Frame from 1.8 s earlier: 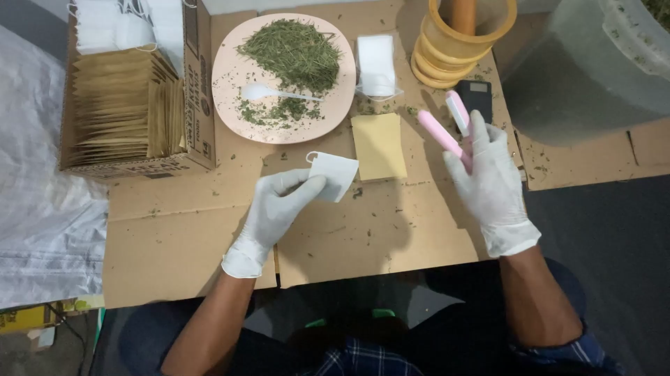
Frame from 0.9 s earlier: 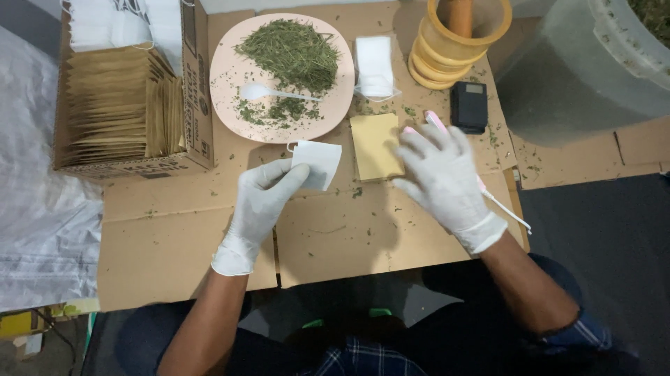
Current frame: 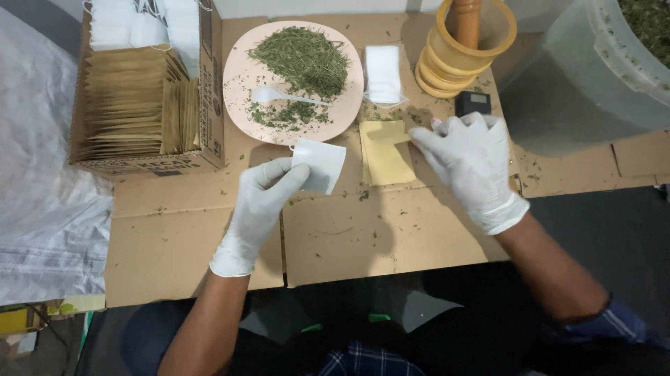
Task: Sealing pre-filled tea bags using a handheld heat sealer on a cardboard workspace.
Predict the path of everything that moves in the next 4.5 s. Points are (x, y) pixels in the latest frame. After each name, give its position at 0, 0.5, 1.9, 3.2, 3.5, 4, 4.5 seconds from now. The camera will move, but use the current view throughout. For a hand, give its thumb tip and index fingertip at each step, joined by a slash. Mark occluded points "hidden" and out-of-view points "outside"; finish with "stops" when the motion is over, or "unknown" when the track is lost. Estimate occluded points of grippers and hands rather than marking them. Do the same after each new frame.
white filled tea bag: (319, 166) (330, 201) (334, 199) (354, 220) (353, 219) (353, 217) (361, 215)
brown kraft paper pouch: (388, 151) (355, 184) (315, 224) (327, 205) (319, 181) (327, 206) (335, 208)
left hand: (310, 167)/(321, 167) (316, 193)/(325, 204) (327, 204)/(334, 203) (318, 197)/(304, 220) (329, 187)/(300, 204) (329, 186)/(314, 205) (333, 194)/(312, 212)
right hand: (418, 139)/(420, 143) (378, 183)/(359, 174) (337, 195)/(327, 197) (338, 201)/(335, 191) (340, 190)/(343, 182) (337, 199)/(340, 196) (341, 206)/(337, 211)

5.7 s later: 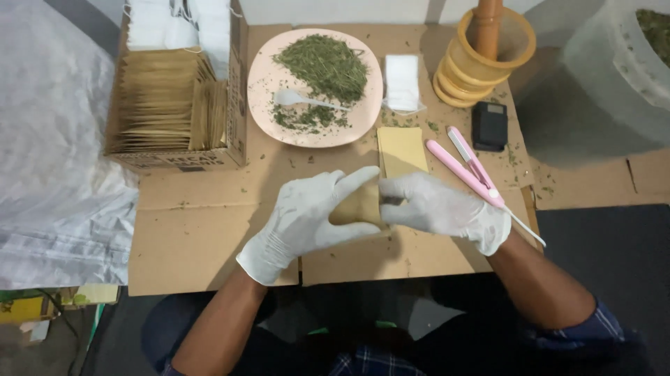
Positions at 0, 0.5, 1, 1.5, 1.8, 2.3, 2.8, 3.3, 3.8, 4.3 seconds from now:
white filled tea bag: hidden (372, 257) hidden hidden hidden (421, 163) (400, 172) (374, 168) (354, 159) (357, 166)
brown kraft paper pouch: (357, 205) (360, 219) (368, 221) (378, 204) (376, 202) (358, 196) (360, 203) (355, 197) (343, 192) (340, 185)
left hand: (376, 233)/(373, 167) (376, 261)/(379, 182) (384, 261)/(398, 182) (373, 223)/(386, 162) (385, 230)/(389, 159) (383, 219)/(357, 158) (391, 226)/(357, 164) (389, 219)/(348, 160) (379, 212)/(332, 160) (373, 193)/(328, 152)
right hand: (383, 212)/(373, 206) (383, 222)/(393, 228) (370, 234)/(347, 203) (375, 219)/(383, 206) (396, 210)/(398, 194) (398, 189)/(404, 162) (394, 174)/(393, 153) (368, 171)/(359, 152) (356, 174)/(347, 160) (354, 171)/(360, 156)

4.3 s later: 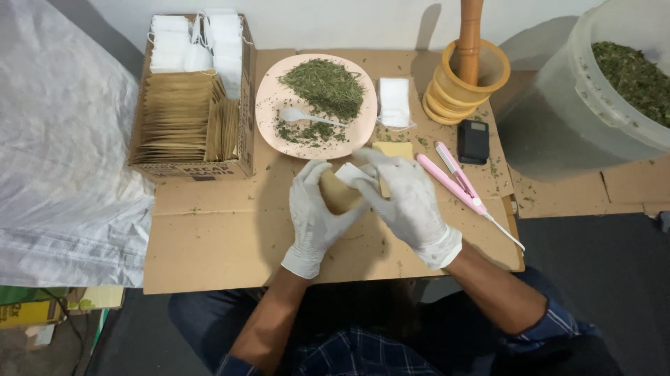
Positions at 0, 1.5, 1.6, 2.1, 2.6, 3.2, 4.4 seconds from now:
brown kraft paper pouch: (338, 192) (330, 192) (329, 189) (329, 193) (340, 187) (352, 181) (352, 196)
left hand: (367, 199)/(328, 163) (346, 190)/(323, 178) (343, 184)/(321, 176) (345, 188)/(321, 182) (358, 193)/(326, 173) (330, 188)/(328, 178) (350, 199)/(355, 198)
right hand: (350, 180)/(356, 167) (332, 211)/(335, 195) (332, 205)/(334, 192) (331, 212)/(341, 204) (329, 210)/(338, 208) (368, 200)/(350, 191) (354, 218)/(331, 204)

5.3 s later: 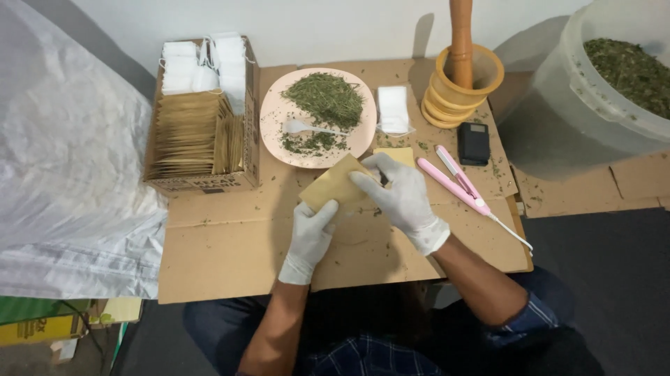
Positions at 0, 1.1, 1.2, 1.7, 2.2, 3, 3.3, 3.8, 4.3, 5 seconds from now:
pink handheld heat sealer: (459, 185) (459, 185) (459, 185) (459, 185) (459, 182) (450, 185) (406, 207) (399, 206) (393, 204) (394, 208)
brown kraft paper pouch: (337, 186) (360, 227) (359, 228) (362, 227) (366, 205) (365, 213) (372, 221) stops
left hand: (338, 198)/(339, 187) (342, 201)/(347, 194) (344, 196)/(351, 190) (346, 194)/(354, 192) (350, 203)/(353, 195) (347, 207)/(348, 199) (353, 211)/(354, 203) (352, 214)/(355, 207) (351, 215)/(355, 210) (356, 220)/(357, 196)
right hand: (351, 176)/(362, 164) (364, 197)/(360, 195) (365, 204)/(363, 197) (366, 195)/(362, 191) (441, 178)/(450, 158) (438, 201)/(446, 171) (410, 224)/(407, 185) (403, 221)/(399, 187) (401, 219)/(394, 194) (399, 219)/(392, 198)

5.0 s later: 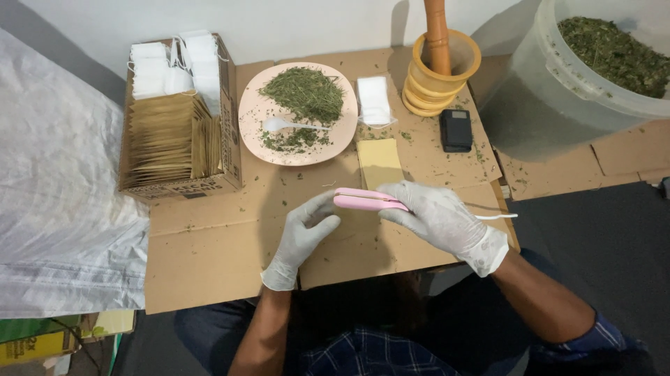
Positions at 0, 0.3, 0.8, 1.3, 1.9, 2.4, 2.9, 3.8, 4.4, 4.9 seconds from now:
left hand: (342, 216)/(341, 192) (357, 220)/(353, 179) (357, 215)/(357, 192) (357, 213)/(358, 190) (358, 213)/(363, 185) (363, 206)/(368, 180) stops

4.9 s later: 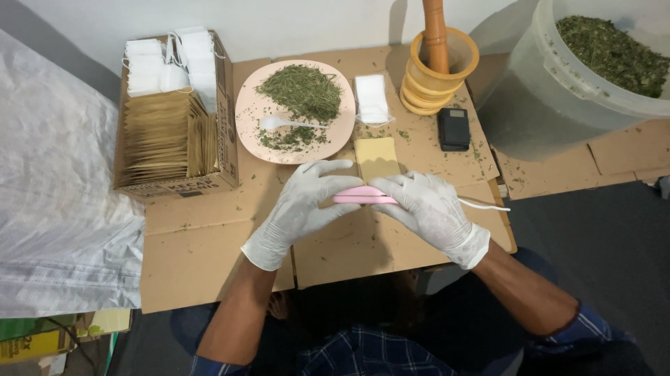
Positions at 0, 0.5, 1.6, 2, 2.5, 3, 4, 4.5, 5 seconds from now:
pink handheld heat sealer: (374, 195) (373, 196) (384, 187) (387, 191) (390, 192) (392, 182) (394, 181) (391, 184) (390, 187)
brown kraft paper pouch: (356, 218) (356, 219) (351, 208) (354, 204) (359, 195) (358, 200) (359, 197) stops
left hand: (361, 206)/(366, 182) (361, 205)/(366, 181) (340, 194)/(340, 181) (337, 193)/(344, 188) stops
right hand: (382, 205)/(373, 186) (380, 206)/(373, 186) (379, 201)/(374, 180) (389, 195)/(379, 191) (394, 193)/(378, 191) (390, 189)/(382, 174) (385, 193)/(384, 173) (387, 191)/(381, 181) (396, 195)/(384, 186)

